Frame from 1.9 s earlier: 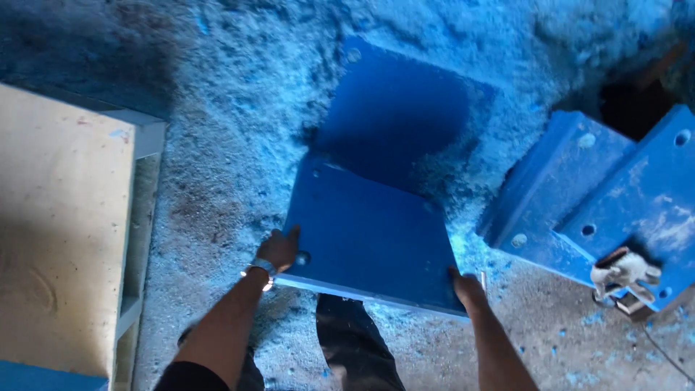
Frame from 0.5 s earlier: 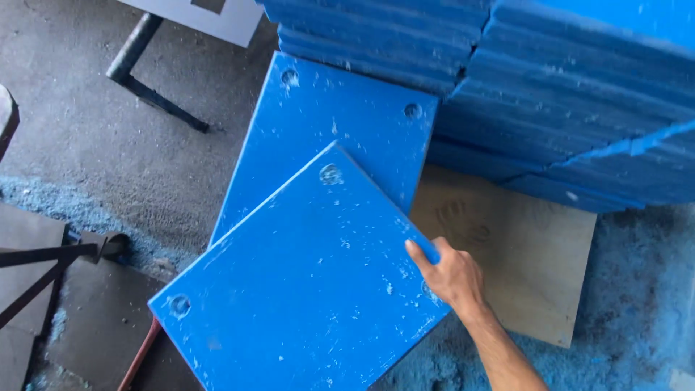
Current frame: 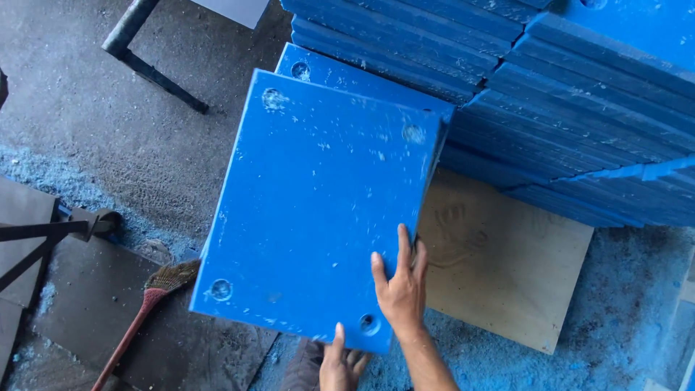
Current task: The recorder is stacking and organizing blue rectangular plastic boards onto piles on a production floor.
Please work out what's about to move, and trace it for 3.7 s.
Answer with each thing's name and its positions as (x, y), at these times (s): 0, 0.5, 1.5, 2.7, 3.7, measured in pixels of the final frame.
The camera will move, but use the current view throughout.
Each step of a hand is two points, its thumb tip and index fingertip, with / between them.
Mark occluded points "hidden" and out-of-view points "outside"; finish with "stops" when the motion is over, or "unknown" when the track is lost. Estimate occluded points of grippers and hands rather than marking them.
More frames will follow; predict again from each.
blue plastic board with corner holes: (320, 206) (325, 195) (313, 178) (439, 260) (624, 74)
left hand: (331, 326)/(328, 324) (220, 268)/(221, 270) (219, 249)/(228, 257) unknown
right hand: (375, 258)/(405, 228) (395, 252)/(410, 238) (400, 230)/(407, 233) (562, 365)/(557, 355) outside

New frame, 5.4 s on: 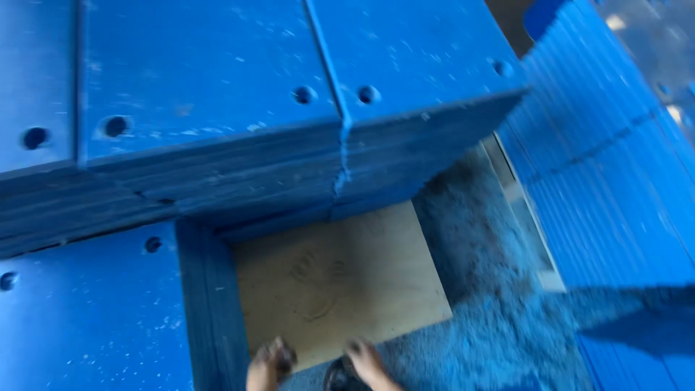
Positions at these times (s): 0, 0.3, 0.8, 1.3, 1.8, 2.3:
left hand: (278, 354)/(270, 331) (282, 369)/(279, 371) (308, 185)/(296, 159) outside/(387, 385) (455, 387)/(449, 376) (464, 383)/(459, 359)

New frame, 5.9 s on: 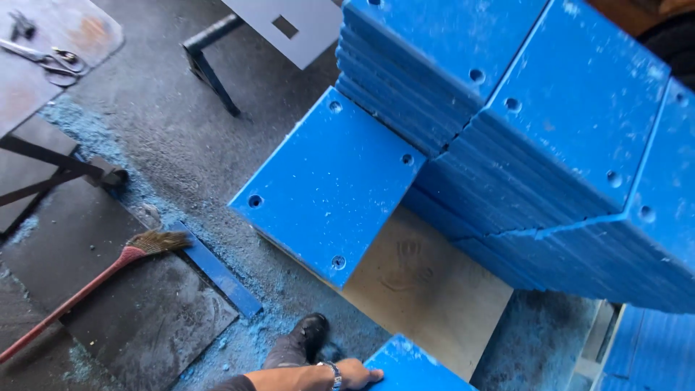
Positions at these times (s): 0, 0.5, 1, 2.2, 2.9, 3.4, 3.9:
blue plastic board with corner holes: (418, 371) (361, 316) (316, 215) (345, 183) (342, 177) (328, 188) (328, 188)
left hand: (379, 372)/(360, 376) (309, 275)/(286, 286) (273, 180)/(253, 188) (267, 187)/(242, 198) (247, 204)/(235, 205) (301, 342)/(292, 341) outside

